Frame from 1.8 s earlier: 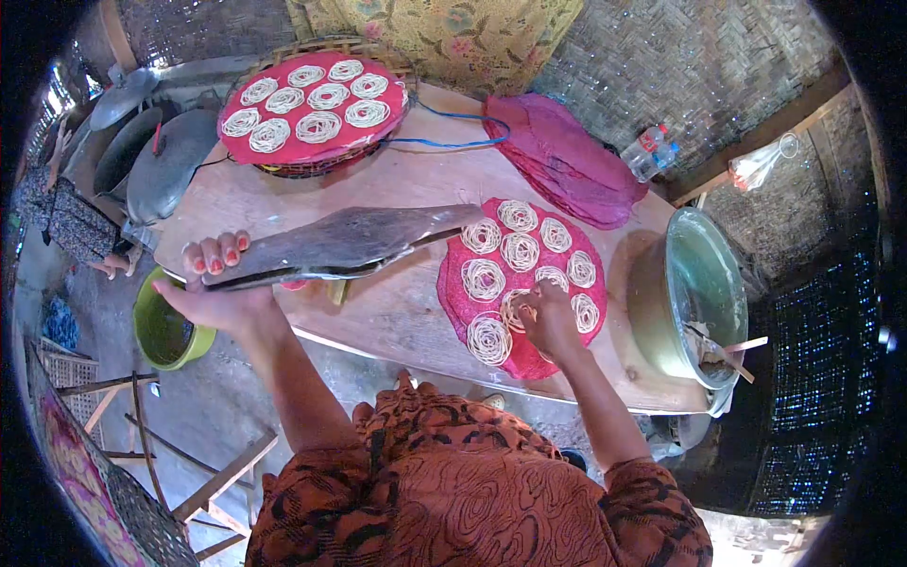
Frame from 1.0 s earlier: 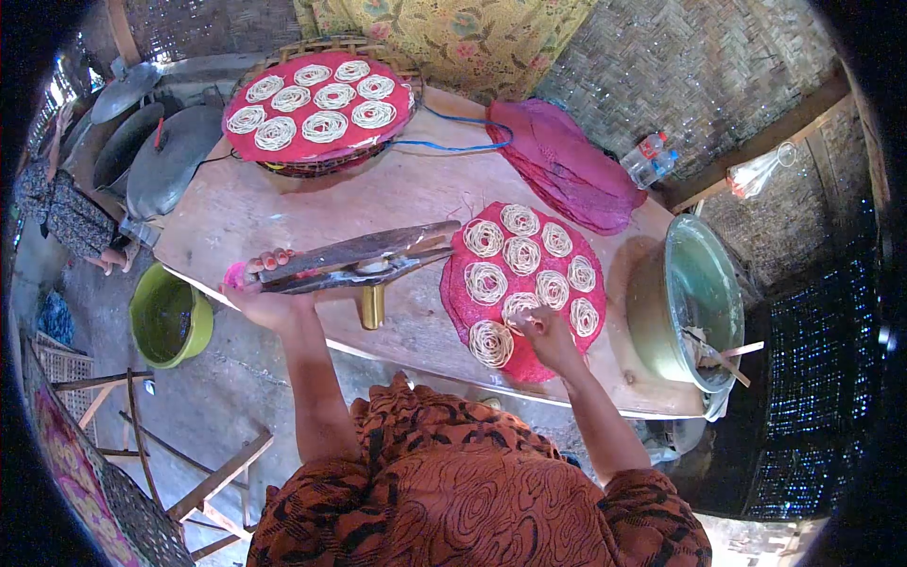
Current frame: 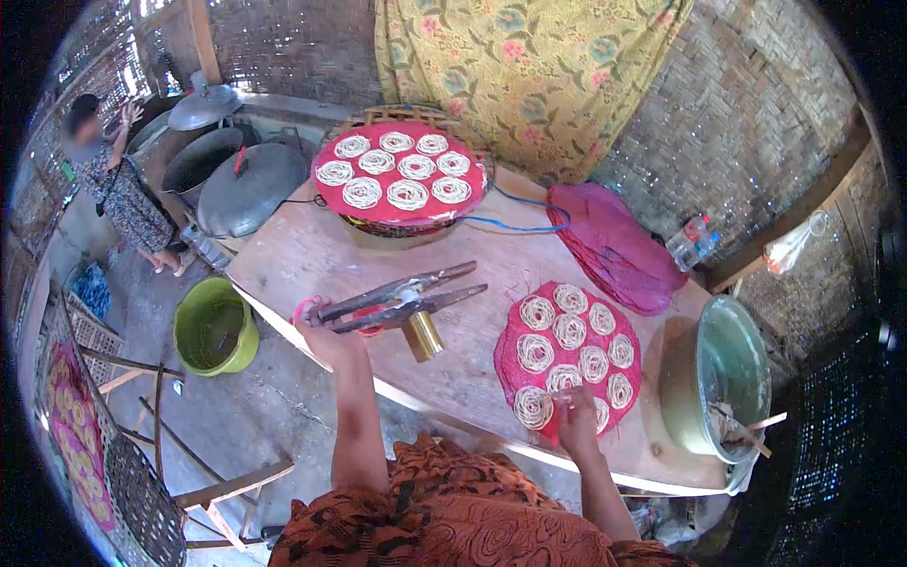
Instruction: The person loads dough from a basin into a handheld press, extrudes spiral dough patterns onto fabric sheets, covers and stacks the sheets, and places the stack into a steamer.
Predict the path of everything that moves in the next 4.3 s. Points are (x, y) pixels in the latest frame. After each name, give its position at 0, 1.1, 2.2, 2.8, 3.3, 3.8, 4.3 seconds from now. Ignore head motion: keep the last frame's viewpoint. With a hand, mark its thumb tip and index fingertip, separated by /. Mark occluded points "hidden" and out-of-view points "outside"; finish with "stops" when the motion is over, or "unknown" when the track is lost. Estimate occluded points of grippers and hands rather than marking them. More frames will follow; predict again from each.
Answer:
wooden dough press with brass cylinder: (404, 301) (419, 322) stops
red fabric sheet with raw dough spirals: (568, 363) (570, 363) (479, 159) (411, 135) (410, 148) stops
left hand: (300, 312)/(310, 305) (499, 351)/(492, 335) (396, 85)/(396, 84) (357, 95)/(355, 95) (278, 118)/(276, 117) (223, 170)/(223, 170) (248, 162)/(250, 163)
right hand: (566, 400)/(568, 395) (643, 356)/(635, 359) (611, 173)/(609, 175) (485, 131)/(490, 139) (516, 180)/(522, 181) (556, 280)/(558, 283) (438, 276)/(448, 286)

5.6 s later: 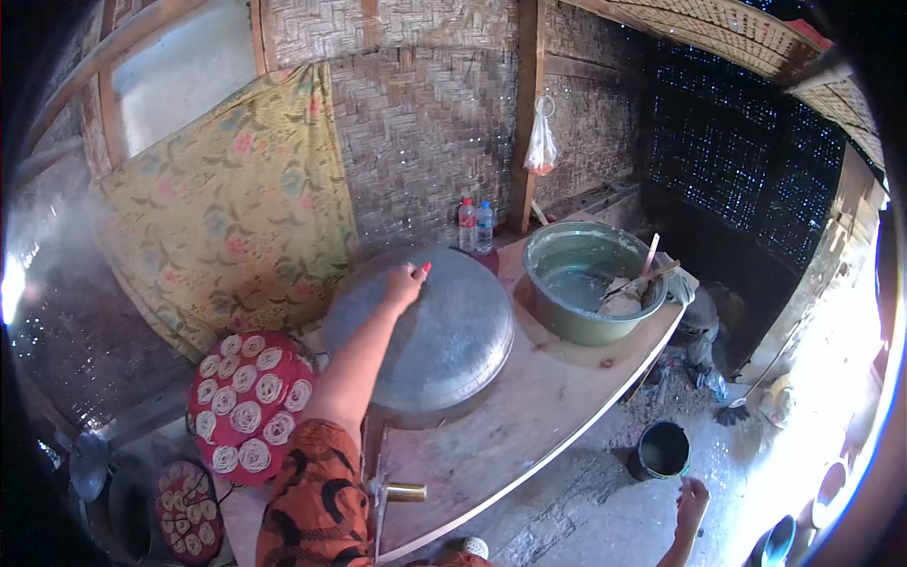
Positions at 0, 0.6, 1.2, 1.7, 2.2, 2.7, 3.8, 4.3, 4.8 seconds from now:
wooden dough press with brass cylinder: (377, 489) (377, 489) (372, 479) (390, 476) (560, 385) (565, 370) (565, 370) (565, 370) hidden
large metal lid with red handle: (419, 329) (446, 346) stops
small pink round mold: (324, 560) (324, 560) (324, 560) (347, 540) (344, 489) (331, 326) (293, 337) hidden hidden
small red round mold: (353, 527) (353, 527) (353, 527) (363, 527) (355, 494) hidden hidden hidden hidden
left hand: (428, 268)/(418, 280) (452, 288)/(447, 282) (212, 491)/(207, 473) (359, 548)/(339, 522) (360, 494)/(344, 466) (345, 335)/(327, 311) (104, 415)/(91, 393) (167, 535)/(165, 535) (176, 530)/(172, 526)
right hand: (686, 481)/(682, 483) (653, 463)/(652, 460) (330, 526)/(336, 501) (408, 508)/(401, 471) (553, 418)/(573, 383) (489, 432)/(497, 413) (427, 450)/(433, 444) (172, 514)/(172, 508) (178, 504)/(180, 499)

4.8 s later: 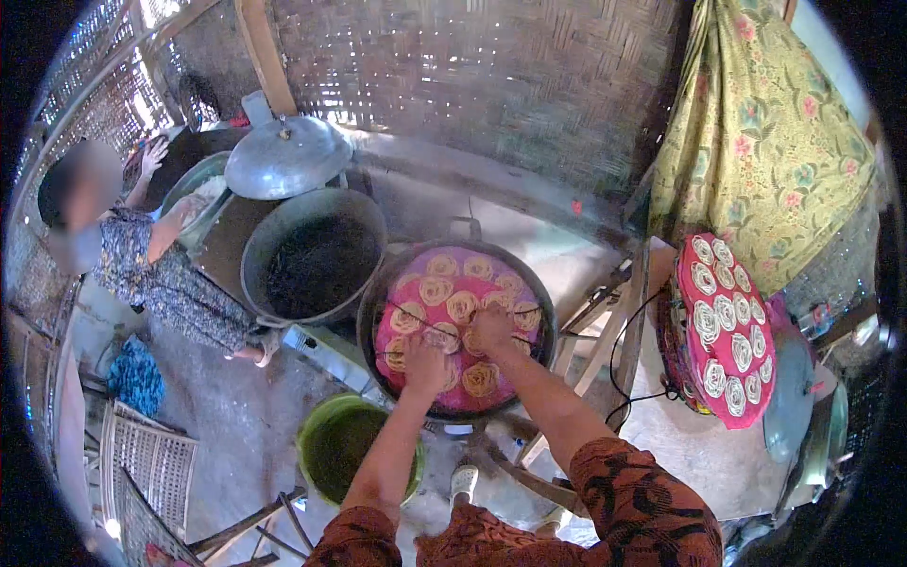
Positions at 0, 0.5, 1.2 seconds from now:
steamer tray with wire handles and cooked spirals: (458, 326) (462, 330) (492, 341)
left hand: (445, 356)/(439, 345) (454, 339)/(451, 335) (318, 215)/(323, 201)
right hand: (478, 323)/(484, 317) (572, 280)/(578, 277) (715, 240)/(675, 247)

